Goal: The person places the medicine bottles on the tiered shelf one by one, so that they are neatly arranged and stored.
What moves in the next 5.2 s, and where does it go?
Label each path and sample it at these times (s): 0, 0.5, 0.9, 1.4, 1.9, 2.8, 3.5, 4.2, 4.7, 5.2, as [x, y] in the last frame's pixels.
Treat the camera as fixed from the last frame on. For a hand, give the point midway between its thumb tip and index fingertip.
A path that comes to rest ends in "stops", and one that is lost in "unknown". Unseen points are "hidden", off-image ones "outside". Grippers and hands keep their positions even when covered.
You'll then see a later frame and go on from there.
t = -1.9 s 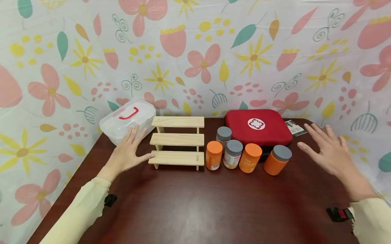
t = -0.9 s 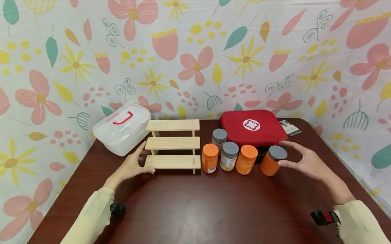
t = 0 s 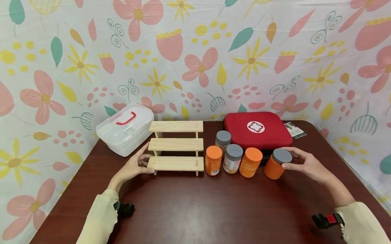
orange bottle with gray lid: [277, 164] [277, 163] [277, 163] [286, 152] [279, 126] [227, 102] [196, 104] [172, 112] [163, 115] [162, 115]
right hand: [287, 157] [287, 155] [288, 154] [297, 143] [291, 116] [233, 90] [199, 91] [176, 100] [166, 105] [165, 104]

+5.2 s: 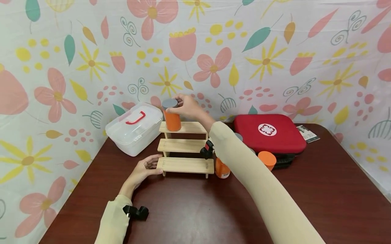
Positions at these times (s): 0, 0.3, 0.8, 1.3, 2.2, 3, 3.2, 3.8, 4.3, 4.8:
right hand: [175, 105] [176, 105] [182, 103] [193, 110] [233, 118] [231, 144] [230, 149] [228, 154] stops

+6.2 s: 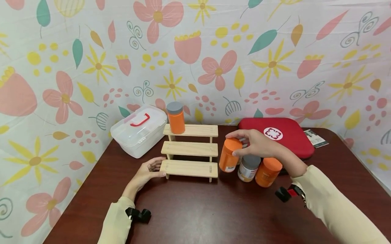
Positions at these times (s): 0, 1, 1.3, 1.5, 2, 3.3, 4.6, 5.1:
orange bottle with orange lid and barcode: [230, 155] [216, 128] [209, 120] [206, 118] [204, 118] stops
right hand: [236, 145] [222, 117] [215, 109] [210, 107] [207, 108] [204, 106] [271, 131] [272, 153]

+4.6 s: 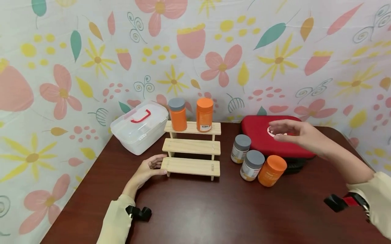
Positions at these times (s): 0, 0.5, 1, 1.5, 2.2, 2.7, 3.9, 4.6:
orange bottle with orange lid and white lettering: [272, 171] [272, 171] [270, 168] [270, 168] [278, 166] [287, 161] [234, 127] [186, 133]
right hand: [276, 130] [277, 153] [282, 160] [279, 163] [291, 158] [299, 150] [243, 116] [189, 125]

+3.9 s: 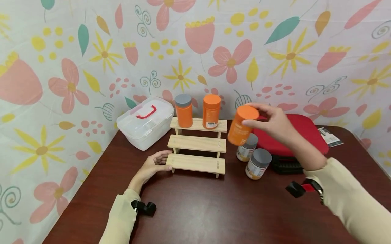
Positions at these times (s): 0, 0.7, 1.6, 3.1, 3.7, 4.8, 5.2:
orange bottle with orange lid and white lettering: [243, 125] [192, 131] [185, 133] stops
right hand: [250, 114] [195, 122] [189, 123] [203, 122] [234, 124] [263, 153] [263, 156]

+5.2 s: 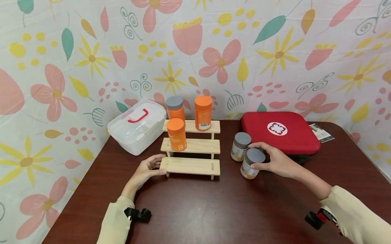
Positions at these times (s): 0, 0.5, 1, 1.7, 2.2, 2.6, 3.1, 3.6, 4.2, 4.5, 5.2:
white-labeled bottle with gray lid: [252, 164] [252, 163] [252, 163] [253, 169] [252, 163] [245, 149] [224, 136] [208, 132] [205, 135] stops
right hand: [256, 156] [257, 158] [258, 158] [259, 161] [258, 154] [254, 139] [234, 126] [220, 123] [213, 127] stops

